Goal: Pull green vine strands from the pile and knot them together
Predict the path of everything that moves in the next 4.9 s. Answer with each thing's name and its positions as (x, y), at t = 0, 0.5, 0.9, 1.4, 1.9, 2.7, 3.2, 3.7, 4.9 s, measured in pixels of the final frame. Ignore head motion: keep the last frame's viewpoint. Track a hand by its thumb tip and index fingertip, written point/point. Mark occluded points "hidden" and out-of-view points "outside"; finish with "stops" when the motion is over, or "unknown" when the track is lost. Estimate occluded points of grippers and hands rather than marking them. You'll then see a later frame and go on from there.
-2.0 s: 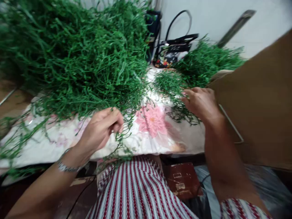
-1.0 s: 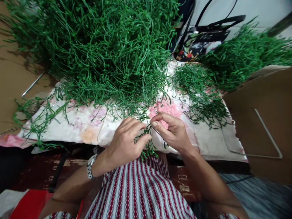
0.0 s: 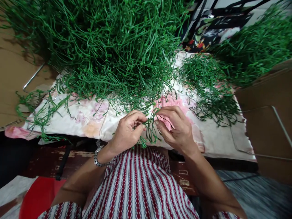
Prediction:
green vine sprig: (148, 128) (146, 129) (145, 126) (143, 131) (149, 129) (149, 127) (149, 157) hidden (145, 133)
left hand: (144, 125)/(148, 121) (144, 123)/(149, 120) (146, 119)/(145, 119) (140, 117)/(140, 117) (143, 124)/(144, 124) (149, 128)/(149, 128) (143, 154)/(134, 163) unknown
right hand: (159, 121)/(156, 115) (155, 127)/(148, 128) (152, 127)/(146, 125) (152, 139)/(144, 131) (151, 125)/(147, 123) (155, 126)/(151, 127) (153, 157)/(158, 161) (213, 113)/(205, 112) (150, 131)/(150, 134)

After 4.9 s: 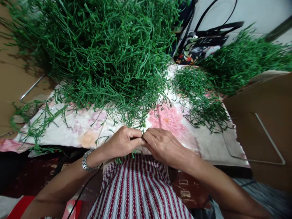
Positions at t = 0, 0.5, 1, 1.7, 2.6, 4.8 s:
green vine sprig: (141, 141) (140, 156) (145, 149) (127, 145) (146, 131) (134, 143)
left hand: (145, 140)/(136, 145) (142, 150)/(138, 161) (146, 141)/(142, 153) (127, 137)/(125, 147) (150, 116)/(144, 126) (135, 120)/(135, 134)
right hand: (146, 139)/(147, 142) (147, 156)/(148, 159) (157, 148)/(152, 152) (188, 124)/(184, 126) (147, 130)/(147, 124) (234, 95)/(228, 85)

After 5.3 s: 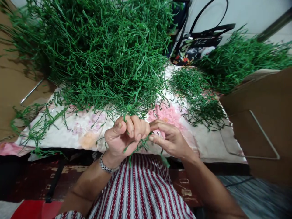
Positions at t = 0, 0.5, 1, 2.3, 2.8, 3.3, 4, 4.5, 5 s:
green vine sprig: (141, 142) (151, 132) (149, 136) (151, 141) (152, 136) (153, 130) (149, 134) (150, 160) (139, 130)
left hand: (128, 120)/(132, 137) (142, 140)/(150, 136) (148, 134)/(151, 138) (144, 140)/(145, 146) unknown
right hand: (150, 138)/(147, 132) (157, 132)/(154, 131) (151, 140)/(147, 127) (150, 144)/(154, 145) (195, 142)/(192, 148) (153, 133)/(149, 114) (148, 137)/(151, 138) (153, 166)/(162, 171) unknown

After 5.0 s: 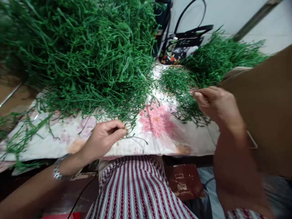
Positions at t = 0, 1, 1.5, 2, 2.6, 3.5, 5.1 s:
green vine sprig: (127, 133) (128, 144) (45, 121) outside hidden hidden hidden
thin branching green vine strand: hidden hidden hidden hidden hidden (100, 121) (147, 128)
left hand: (125, 132)/(125, 136) (130, 140)/(129, 144) unknown

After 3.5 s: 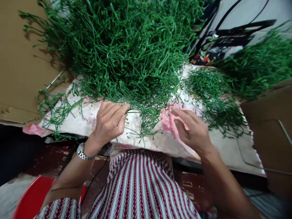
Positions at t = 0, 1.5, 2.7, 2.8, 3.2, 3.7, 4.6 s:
thin branching green vine strand: (131, 112) (176, 127) (167, 132) (165, 132) (163, 134) (163, 139) (167, 135)
left hand: (125, 114)/(132, 106) (163, 124)/(166, 128) (162, 130)/(164, 133) (162, 132)/(164, 134) (161, 135)/(163, 135) (161, 138)/(159, 144) (165, 137)/(164, 141)
right hand: (177, 123)/(171, 113) (189, 148)/(208, 122) (170, 133)/(166, 130) (170, 134)/(166, 131) (168, 135)/(165, 132) (168, 139)/(165, 141) (174, 135)/(171, 136)

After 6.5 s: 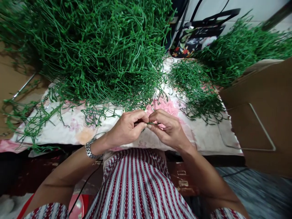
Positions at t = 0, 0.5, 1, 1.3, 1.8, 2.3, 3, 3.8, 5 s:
thin branching green vine strand: (147, 123) (146, 125) (147, 124) (148, 134) (147, 138) (149, 140) (142, 123) (142, 119) (140, 136)
left hand: (144, 123)/(146, 125) (142, 125)/(141, 130) (144, 126)/(145, 129) (144, 132)/(140, 140) (146, 135)/(143, 142) (145, 136)/(140, 144) (143, 123)/(145, 127) (146, 117)/(143, 120) (143, 131)/(141, 138)
right hand: (148, 125)/(148, 125) (149, 126)/(149, 126) (149, 126)/(149, 126) (148, 134)/(151, 137) (148, 138)/(148, 140) (149, 137)/(150, 143) (189, 101)/(190, 93) (139, 125)/(144, 128) (143, 138)/(145, 139)

